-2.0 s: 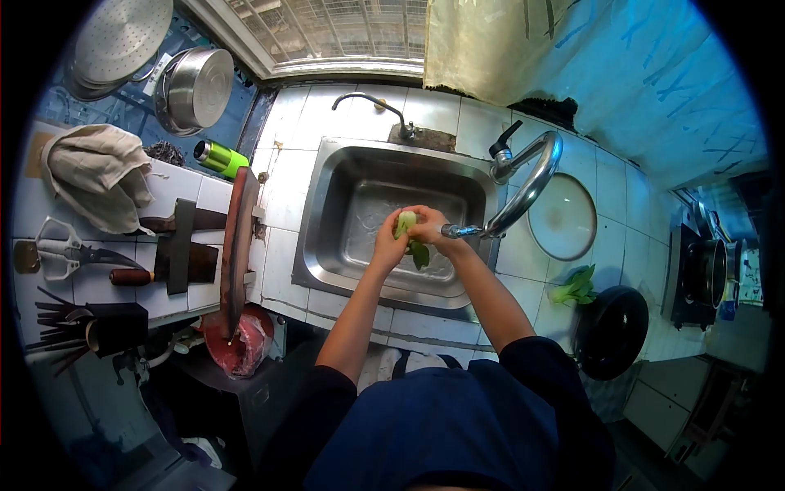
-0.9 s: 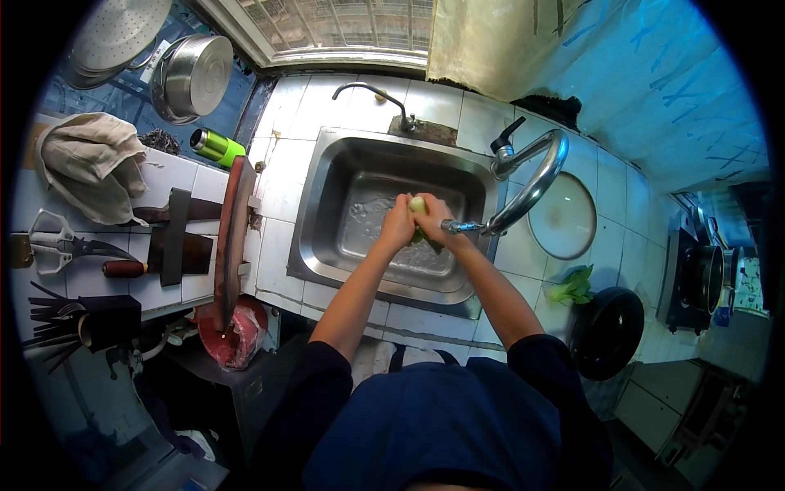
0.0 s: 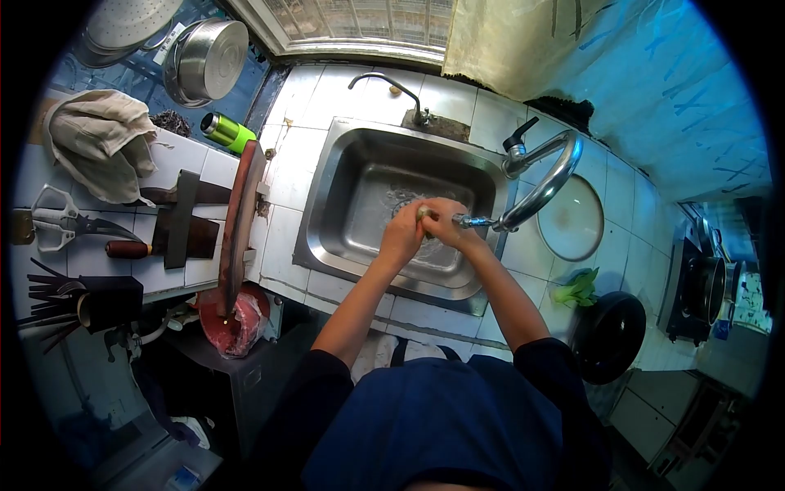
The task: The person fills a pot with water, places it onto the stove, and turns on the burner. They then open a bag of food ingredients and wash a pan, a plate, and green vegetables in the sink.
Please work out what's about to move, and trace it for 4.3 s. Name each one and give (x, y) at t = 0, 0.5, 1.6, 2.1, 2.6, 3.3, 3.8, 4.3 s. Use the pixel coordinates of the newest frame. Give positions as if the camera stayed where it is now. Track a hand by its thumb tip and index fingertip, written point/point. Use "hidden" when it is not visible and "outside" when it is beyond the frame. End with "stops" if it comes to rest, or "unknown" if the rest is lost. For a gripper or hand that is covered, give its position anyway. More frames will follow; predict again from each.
small green bok choy: (424, 218) (422, 214) (406, 222) (432, 231) (437, 224) (471, 245) (422, 219) (431, 226)
left hand: (422, 221)/(422, 204) (419, 208)/(418, 193) (410, 221)/(416, 206) (428, 222)/(436, 205) (432, 222)/(435, 201) (433, 203)/(429, 203) (427, 202)/(425, 194) (428, 219)/(425, 209)
right hand: (425, 219)/(421, 205) (422, 200)/(415, 203) (423, 204)/(427, 216) (430, 210)/(433, 203) (432, 214)/(434, 205) (451, 227)/(458, 233) (429, 214)/(432, 213) (433, 212)/(435, 202)

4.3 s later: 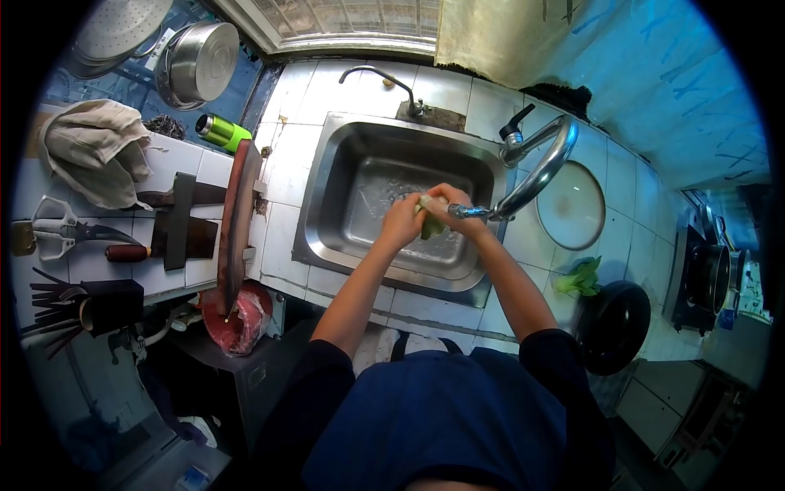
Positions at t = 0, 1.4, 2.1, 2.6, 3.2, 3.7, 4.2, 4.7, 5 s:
small green bok choy: (428, 217) (418, 214) (420, 213) (444, 201) (425, 225) (500, 217) (568, 211) stops
large green bok choy: (579, 280) (579, 280) (579, 280) (579, 280) (579, 280) (579, 280) (579, 280) (572, 271) (428, 240)
left hand: (425, 211)/(422, 201) (403, 191)/(411, 184) (405, 194)/(407, 181) (442, 173)/(440, 173) (430, 174)/(441, 180) (434, 202)/(433, 197) (442, 204)/(443, 205) (441, 208)/(446, 206) (419, 199)/(432, 204)
right hand: (429, 203)/(431, 193) (442, 192)/(433, 188) (425, 193)/(417, 180) (449, 185)/(443, 178) (434, 191)/(432, 184) (465, 192)/(467, 183) (594, 206)/(602, 205) (539, 277)/(539, 263) (424, 198)/(424, 195)

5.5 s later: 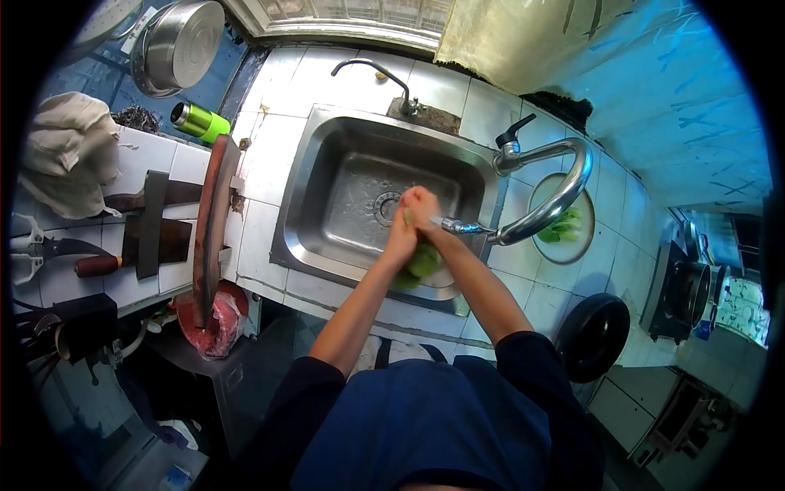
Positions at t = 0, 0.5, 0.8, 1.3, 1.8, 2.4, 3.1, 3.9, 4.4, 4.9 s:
large green bok choy: (417, 252) (404, 242) (408, 232) (412, 231) (407, 245) (400, 260) (371, 259) (368, 262) (411, 248) (416, 241)
left hand: (413, 215)/(410, 200) (391, 206)/(403, 204) (396, 202)/(406, 201) (405, 212)/(396, 187) (411, 228)/(399, 195) (410, 237)/(409, 208) (388, 246)/(398, 229) (370, 244)/(390, 228) (412, 230)/(419, 217) (419, 218)/(421, 202)
right hand: (405, 193)/(401, 197) (395, 232)/(404, 188) (404, 200)/(403, 185) (408, 207)/(411, 186) (411, 221)/(406, 200) (412, 226)/(402, 214) (415, 224)/(407, 221) (394, 203)/(395, 206) (403, 199)/(414, 203) (415, 218)/(420, 206)

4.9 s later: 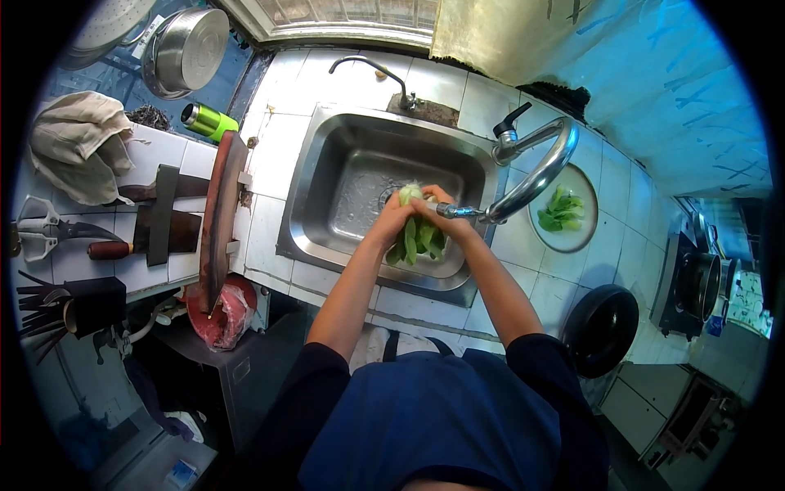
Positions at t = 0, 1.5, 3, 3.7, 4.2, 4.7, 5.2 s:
large green bok choy: (415, 228) (399, 246) (394, 244) (379, 251) (372, 254) (386, 248) (393, 238)
left hand: (418, 206)/(420, 191) (420, 218)/(418, 218) (378, 218)/(397, 209) (390, 236)/(408, 218) (385, 241)/(405, 227) (400, 232)/(413, 212) (382, 210)/(397, 196)
right hand: (413, 205)/(419, 195) (419, 211)/(419, 205) (411, 183)/(401, 193) (412, 201)/(409, 198) (415, 208)/(412, 209) (412, 202)/(416, 200) (402, 216)/(404, 211)

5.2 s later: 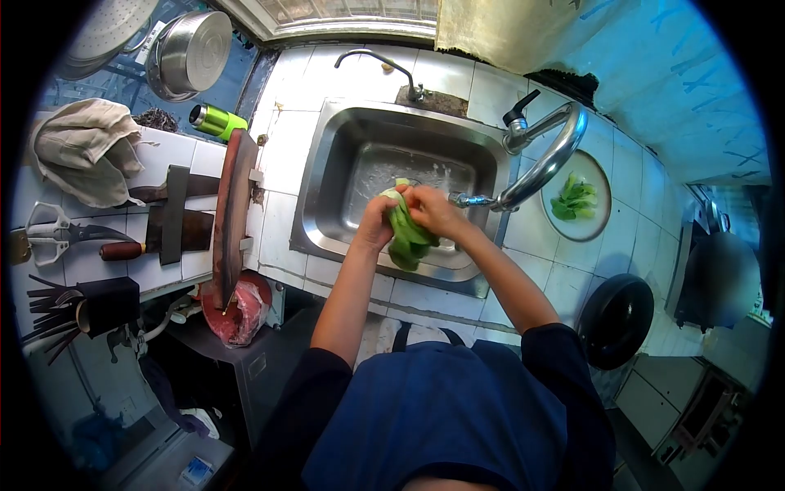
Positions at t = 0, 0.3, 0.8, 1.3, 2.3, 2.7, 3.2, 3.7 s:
large green bok choy: (406, 230) (379, 230) (348, 269) (353, 273) (422, 235) (405, 237) (414, 233) (441, 225)
left hand: (394, 202)/(409, 187) (356, 213)/(374, 188) (313, 263)/(327, 236) (319, 267)/(337, 235) (405, 215)/(429, 193) (385, 213)/(417, 189) (417, 209)/(434, 194) (446, 186)/(442, 184)
right hand: (414, 207)/(416, 202) (436, 222)/(438, 217) (257, 332)/(246, 330) (344, 230)/(331, 209) (421, 172)/(421, 178) (424, 174)/(415, 176) (434, 160)/(429, 158) (480, 164)/(481, 156)

